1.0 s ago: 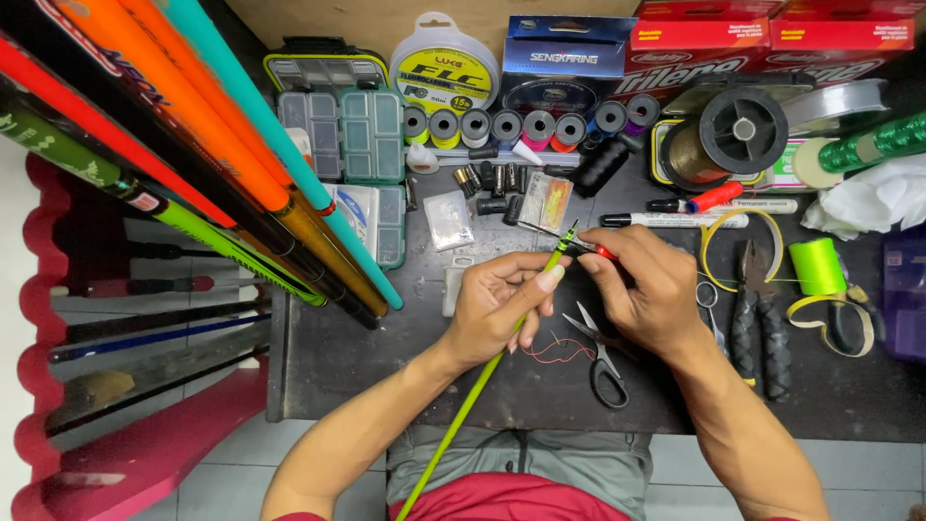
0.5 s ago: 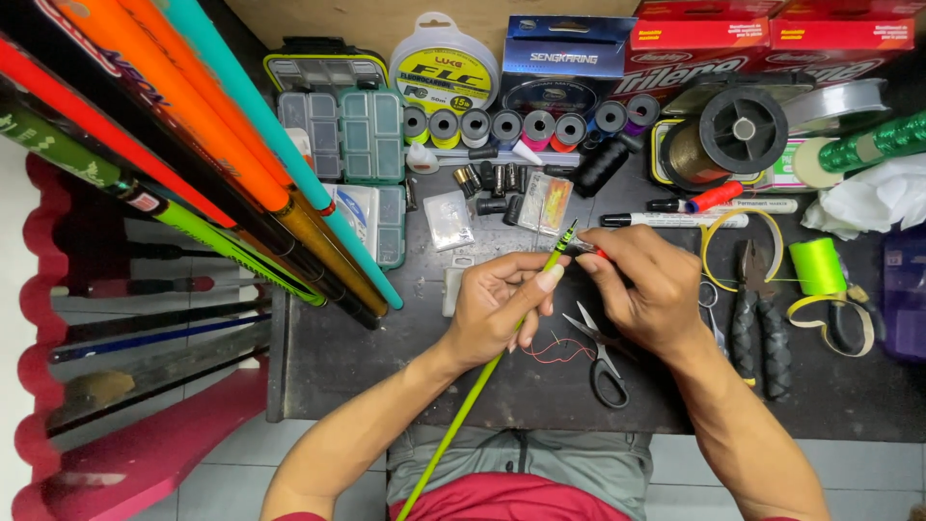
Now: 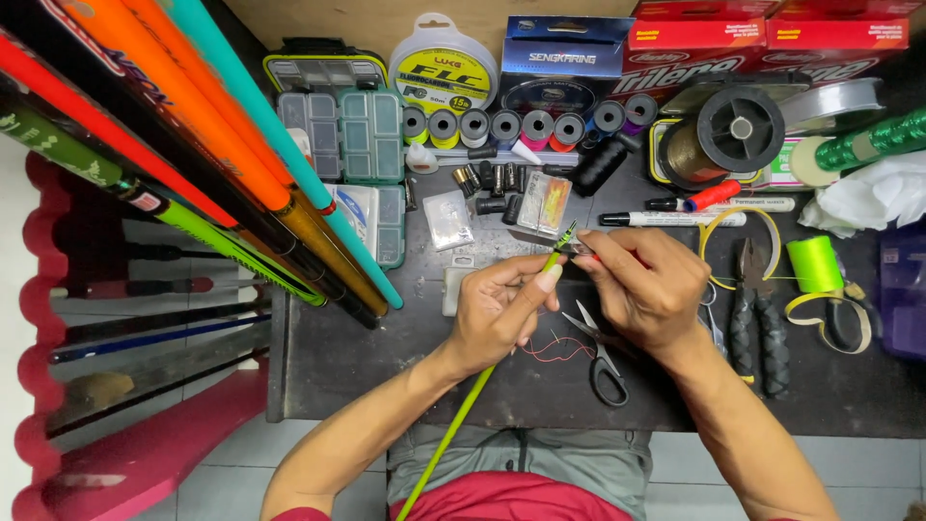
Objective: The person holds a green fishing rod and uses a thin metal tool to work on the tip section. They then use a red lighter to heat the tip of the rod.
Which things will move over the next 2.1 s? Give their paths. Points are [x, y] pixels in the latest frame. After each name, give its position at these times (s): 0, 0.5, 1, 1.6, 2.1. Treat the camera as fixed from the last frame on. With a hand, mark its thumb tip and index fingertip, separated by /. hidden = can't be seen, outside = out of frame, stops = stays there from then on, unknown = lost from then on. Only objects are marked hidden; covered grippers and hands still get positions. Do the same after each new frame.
red utility knife with metal blade: [580, 249] [580, 248] [582, 247] [623, 243] [645, 250]
right hand: [584, 255]/[583, 239] [581, 252]/[578, 239] [580, 248]/[577, 238] [589, 246]/[584, 233] [602, 238]/[604, 264]

